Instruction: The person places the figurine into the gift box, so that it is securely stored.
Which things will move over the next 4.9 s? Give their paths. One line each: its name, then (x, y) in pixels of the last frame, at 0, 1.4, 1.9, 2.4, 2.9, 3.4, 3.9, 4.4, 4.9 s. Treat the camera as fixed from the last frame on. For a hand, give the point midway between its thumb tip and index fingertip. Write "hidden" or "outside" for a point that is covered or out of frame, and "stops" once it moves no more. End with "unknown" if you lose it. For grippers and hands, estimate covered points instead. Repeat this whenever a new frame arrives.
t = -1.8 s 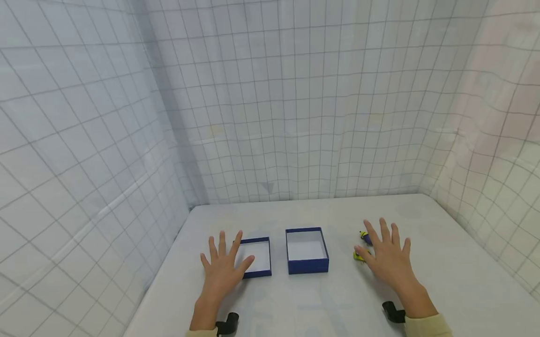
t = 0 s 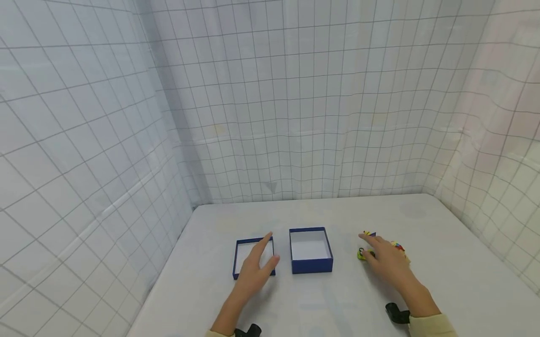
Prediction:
yellow minion figurine with goggles: (363, 254) (363, 254) (363, 258) (363, 257) (359, 255) (357, 251) (353, 245) (349, 242) (344, 241)
left hand: (267, 244) (288, 247) stops
right hand: (352, 243) (347, 257) (347, 260) (346, 258) (341, 252) (340, 249) (337, 243) (334, 238) (329, 236)

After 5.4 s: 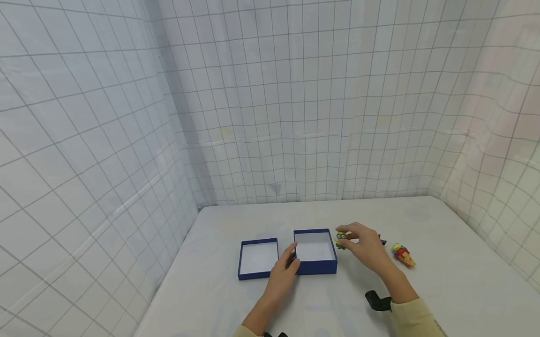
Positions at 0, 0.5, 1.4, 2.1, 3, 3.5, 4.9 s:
yellow minion figurine with goggles: (342, 241) (334, 239) (320, 241) (310, 246) (305, 252) (304, 254) (304, 257)
right hand: (328, 236) (323, 234) (308, 236) (300, 241) (294, 248) (293, 252) (295, 255)

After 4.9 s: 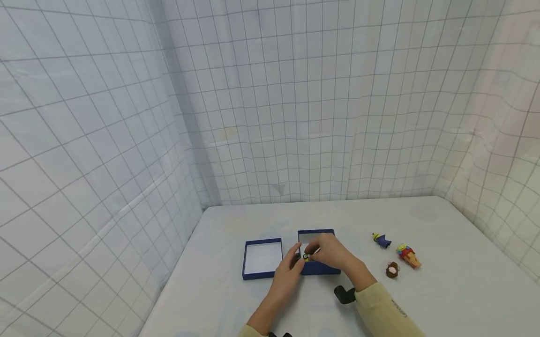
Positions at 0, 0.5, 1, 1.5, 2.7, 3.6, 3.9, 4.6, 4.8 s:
right hand: (299, 255) (299, 255) (304, 245) (317, 231) (348, 223) (362, 228) (364, 233) (369, 238) (367, 236)

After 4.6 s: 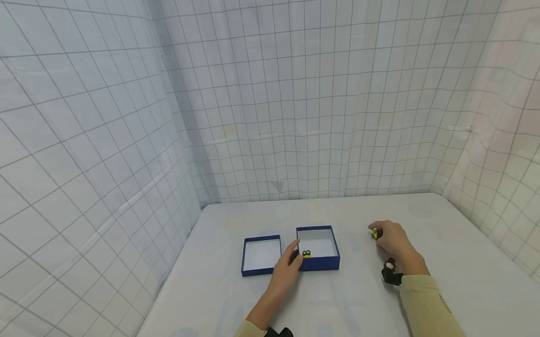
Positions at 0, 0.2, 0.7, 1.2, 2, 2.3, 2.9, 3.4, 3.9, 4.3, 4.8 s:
minion figurine with blue cape: (376, 234) (376, 232) (375, 229) (373, 226) (369, 226) (365, 225) (359, 224) (348, 228) (342, 228) (339, 230) (333, 232)
right hand: (366, 235) (365, 233) (361, 228) (358, 224) (354, 222) (350, 221) (345, 220) (336, 223) (330, 225) (325, 223) (319, 226)

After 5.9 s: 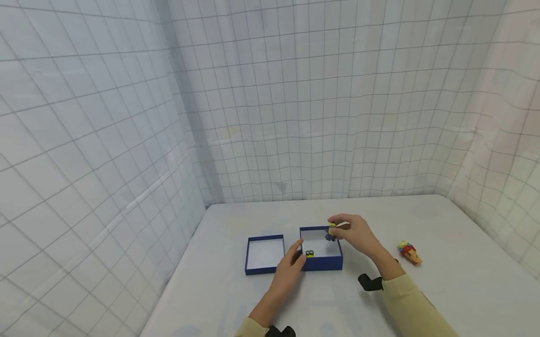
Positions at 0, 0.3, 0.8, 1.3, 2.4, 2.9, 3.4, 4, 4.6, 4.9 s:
minion figurine with blue cape: (332, 232) (330, 234) (324, 239) (322, 243) (321, 251) stops
right hand: (319, 226) (318, 227) (314, 232) (311, 237) (309, 245) (310, 247) (311, 247) (309, 249) (313, 248) (314, 245)

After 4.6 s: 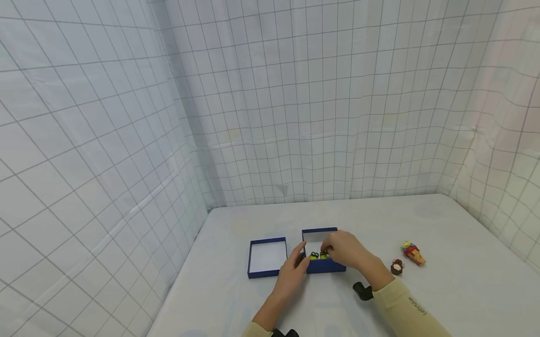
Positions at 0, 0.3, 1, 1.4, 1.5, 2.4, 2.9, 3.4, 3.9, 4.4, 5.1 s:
right hand: (316, 250) (316, 246) (324, 238) (337, 236) (341, 237) (360, 245) (369, 249) (376, 257) (380, 262) (382, 263) (383, 267)

